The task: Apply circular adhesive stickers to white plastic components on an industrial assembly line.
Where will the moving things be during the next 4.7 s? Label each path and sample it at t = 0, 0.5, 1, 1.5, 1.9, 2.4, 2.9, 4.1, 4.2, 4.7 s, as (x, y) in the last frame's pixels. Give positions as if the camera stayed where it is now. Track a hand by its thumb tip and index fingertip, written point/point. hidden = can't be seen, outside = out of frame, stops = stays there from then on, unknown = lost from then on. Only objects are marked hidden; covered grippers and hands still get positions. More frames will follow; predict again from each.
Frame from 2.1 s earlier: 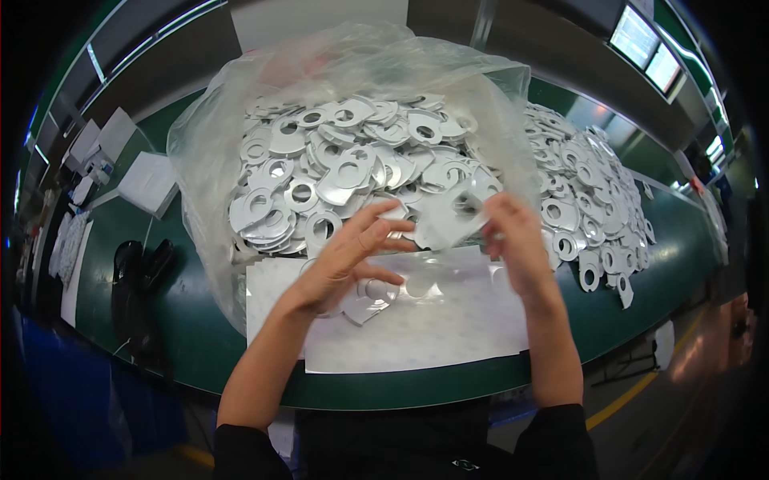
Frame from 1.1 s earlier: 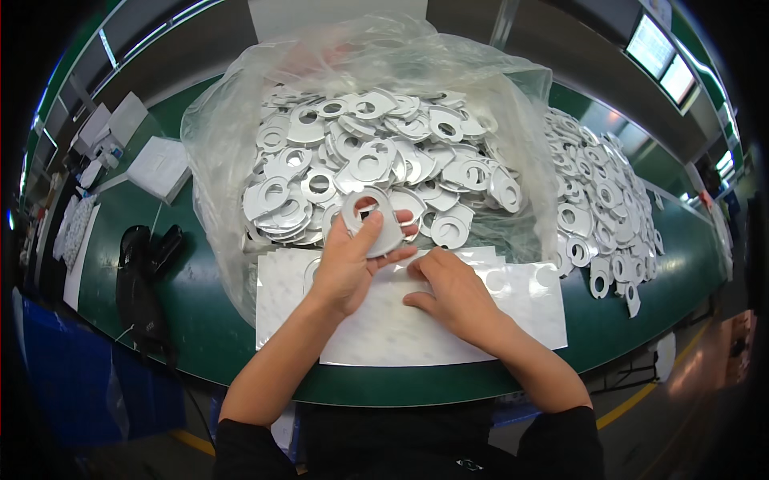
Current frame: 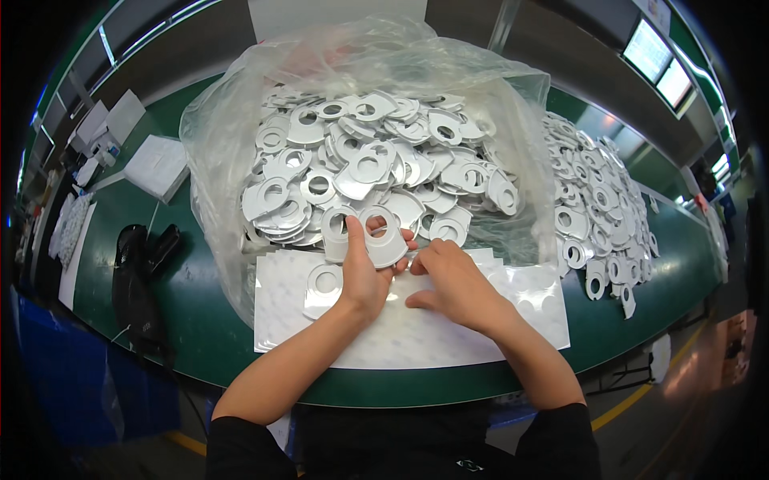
white plastic component: (382, 235) (385, 237) (411, 262) (411, 262) (411, 262) (412, 263) (415, 267) (418, 271) (422, 271) (480, 217)
clear ring sticker: hidden (408, 361) (412, 250) (413, 250) (412, 249) (410, 250) (412, 253) (419, 259) (422, 259) (486, 205)
left hand: (345, 216)/(387, 222) (349, 213)/(396, 223) (378, 228)/(430, 251) (378, 227)/(432, 254) (386, 227)/(431, 255) (413, 258)/(428, 253) (415, 261)/(425, 251) (382, 227)/(434, 255) (385, 225)/(436, 256) (391, 250)/(377, 234)
right hand: (415, 301)/(421, 273) (428, 351)/(434, 341) (431, 248)/(432, 252) (429, 249)/(431, 255) (426, 250)/(431, 258) (435, 243)/(436, 237) (435, 251)/(428, 250) (437, 262)/(450, 257) (442, 257)/(451, 255) (502, 203)/(494, 214)

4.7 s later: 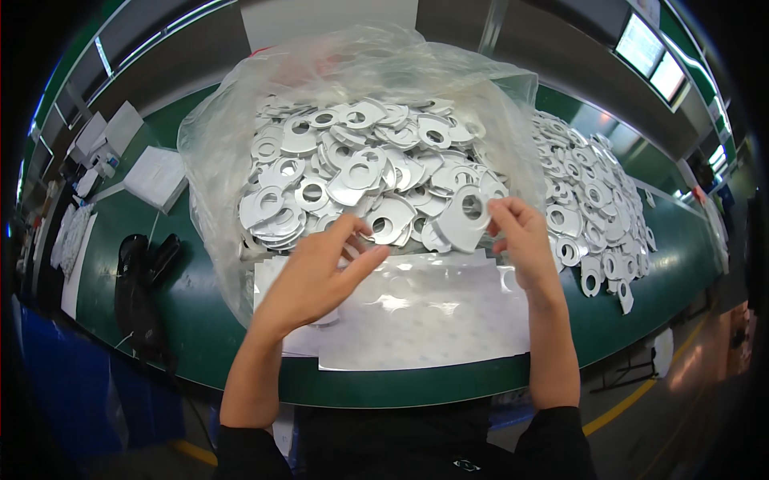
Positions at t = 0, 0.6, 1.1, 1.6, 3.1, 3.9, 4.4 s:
white plastic component: (464, 218) (426, 251) (436, 243) hidden hidden hidden hidden
white plastic component: (327, 316) (327, 316) (321, 306) (315, 297) (395, 256) stops
clear ring sticker: (471, 206) (429, 239) (440, 231) hidden hidden hidden hidden
left hand: (376, 255)/(363, 240) (412, 273)/(412, 276) (384, 268)/(364, 244) (324, 309)/(301, 277) (366, 225)/(415, 242) (367, 226)/(413, 245) (383, 229)/(412, 248)
right hand: (486, 204)/(480, 215) (450, 228)/(451, 232) (472, 224)/(469, 217) (421, 279)/(416, 261) (418, 240)/(425, 235) (415, 244)/(422, 239) (413, 248)/(420, 243)

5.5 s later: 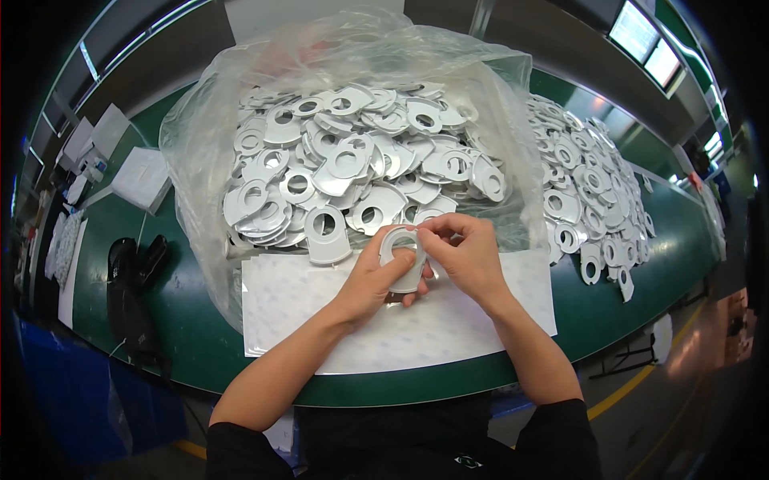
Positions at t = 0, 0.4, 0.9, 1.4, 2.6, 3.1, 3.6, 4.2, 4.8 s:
white plastic component: (327, 234) (327, 234) (327, 234) (327, 234) (351, 213) (380, 229) (389, 245) stops
left hand: (412, 253)/(417, 235) (398, 236)/(419, 234) (361, 213)/(414, 226) (374, 215)/(420, 234) (352, 211)/(357, 198) (345, 212)/(388, 216) (354, 217)/(404, 233) (368, 225)/(399, 242) (355, 220)/(408, 240)
right hand: (423, 235)/(417, 233) (417, 237)/(427, 241) (411, 258)/(436, 243) (422, 239)/(434, 243) (377, 333)/(370, 312) (387, 343)/(379, 337) (419, 226)/(429, 217) (432, 217)/(444, 211) (407, 235)/(417, 230)

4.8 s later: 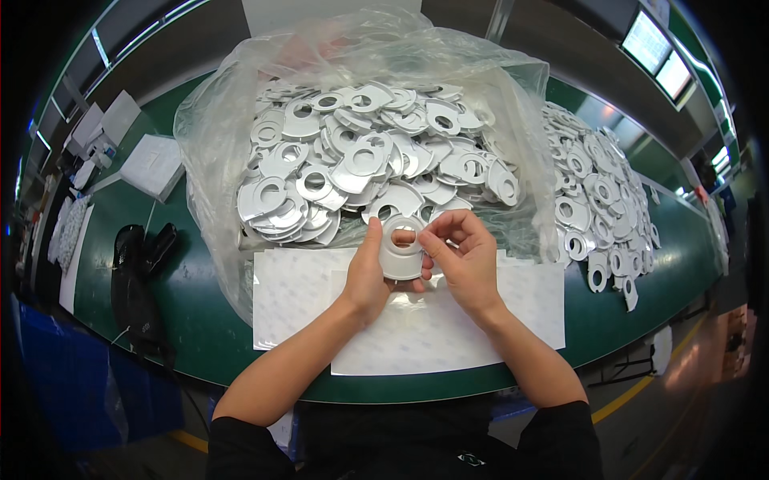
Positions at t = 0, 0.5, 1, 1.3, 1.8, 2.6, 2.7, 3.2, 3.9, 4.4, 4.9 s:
white plastic component: (401, 248) (402, 247) (401, 248) (399, 249) (400, 251) (417, 267) (418, 267) (414, 267) (606, 145) hidden hidden
white plastic component: (262, 197) (262, 197) (262, 197) (262, 197) (262, 197) (262, 197) (262, 197) (262, 197) (268, 198) (272, 199) (372, 228)
clear ring sticker: (404, 235) (405, 235) (403, 235) (400, 235) (400, 237) (421, 254) (422, 254) (420, 256) hidden hidden hidden
left hand: (371, 217)/(422, 239) (370, 217)/(421, 238) (375, 216)/(424, 241) (402, 234)/(418, 242) (403, 246)/(409, 228) (392, 222)/(428, 230) (390, 219)/(427, 229) (382, 212)/(430, 233) (301, 191)/(280, 153) (275, 196)/(265, 168) (327, 202)/(374, 187)
right hand: (424, 235)/(433, 230) (424, 235)/(433, 228) (422, 237)/(431, 232) (420, 239)/(428, 235) (444, 236)/(440, 214) (426, 242)/(447, 250) (420, 248)/(452, 254) (438, 259)/(448, 253) (599, 173)/(584, 163) (393, 300)/(397, 279) (409, 299)/(414, 274)

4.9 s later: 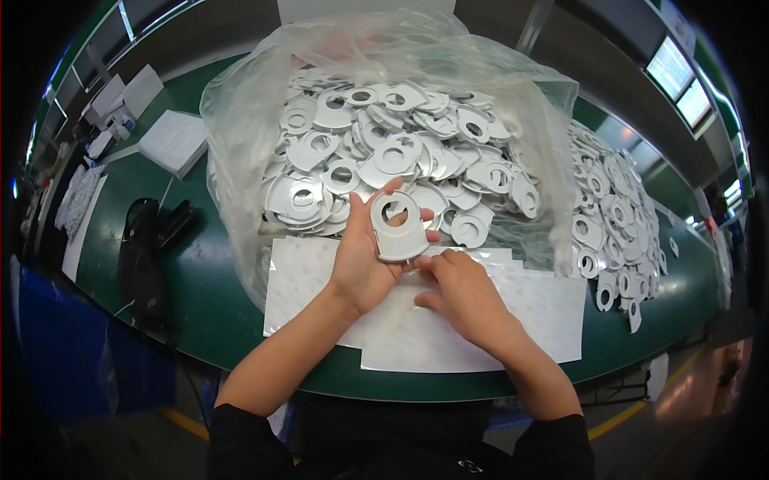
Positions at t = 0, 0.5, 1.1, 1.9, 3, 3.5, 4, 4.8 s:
white plastic component: (398, 226) (403, 235) (401, 234) (404, 235) (416, 248) stops
clear ring sticker: hidden hidden hidden hidden (464, 225) (422, 240) stops
left hand: (353, 195)/(401, 186) (366, 208)/(417, 208) (365, 209)/(414, 207) (367, 208)/(418, 207) (374, 208)/(433, 229) (389, 216)/(441, 241) unknown
right hand: (423, 300)/(431, 276) (423, 313)/(426, 299) (424, 306)/(431, 277) (426, 308)/(440, 285) (479, 231)/(476, 235) (440, 247)/(440, 250) (440, 245)/(439, 249) (439, 244)/(442, 241)

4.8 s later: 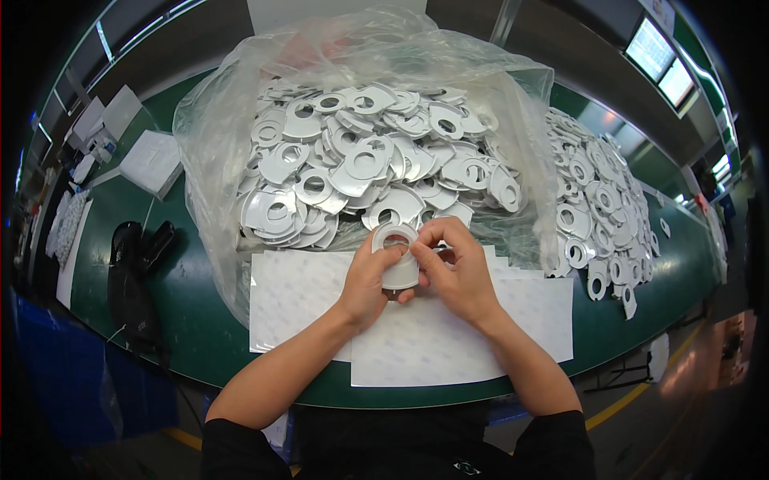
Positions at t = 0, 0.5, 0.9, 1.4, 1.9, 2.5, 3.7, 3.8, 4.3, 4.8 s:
white plastic component: (396, 257) (405, 263) (412, 271) (412, 270) (409, 264) hidden hidden hidden hidden hidden
white plastic component: (269, 211) (269, 211) (269, 211) (269, 211) (269, 211) hidden (385, 248) (378, 241) (393, 243) (388, 247)
glossy white sticker sheet: (459, 331) (459, 331) (459, 331) (459, 331) (459, 331) (459, 331) (432, 321) (434, 322) stops
clear ring sticker: (395, 242) (404, 250) (415, 259) (417, 258) (414, 253) hidden hidden hidden hidden hidden
left hand: (399, 246)/(411, 238) (406, 256)/(412, 236) (393, 235)/(421, 231) (377, 219)/(417, 230) (379, 216)/(422, 229) (285, 199)/(270, 168) (345, 207)/(404, 220) (352, 209)/(405, 221) (375, 216)/(405, 226) (360, 215)/(410, 230)
right hand: (416, 247)/(419, 244) (428, 246)/(423, 245) (422, 244)/(439, 260) (422, 271)/(450, 265) (437, 242)/(441, 247) (515, 210)/(517, 191) (354, 367)/(342, 341) (354, 366)/(344, 340) (350, 397)/(344, 388) (415, 234)/(421, 223)

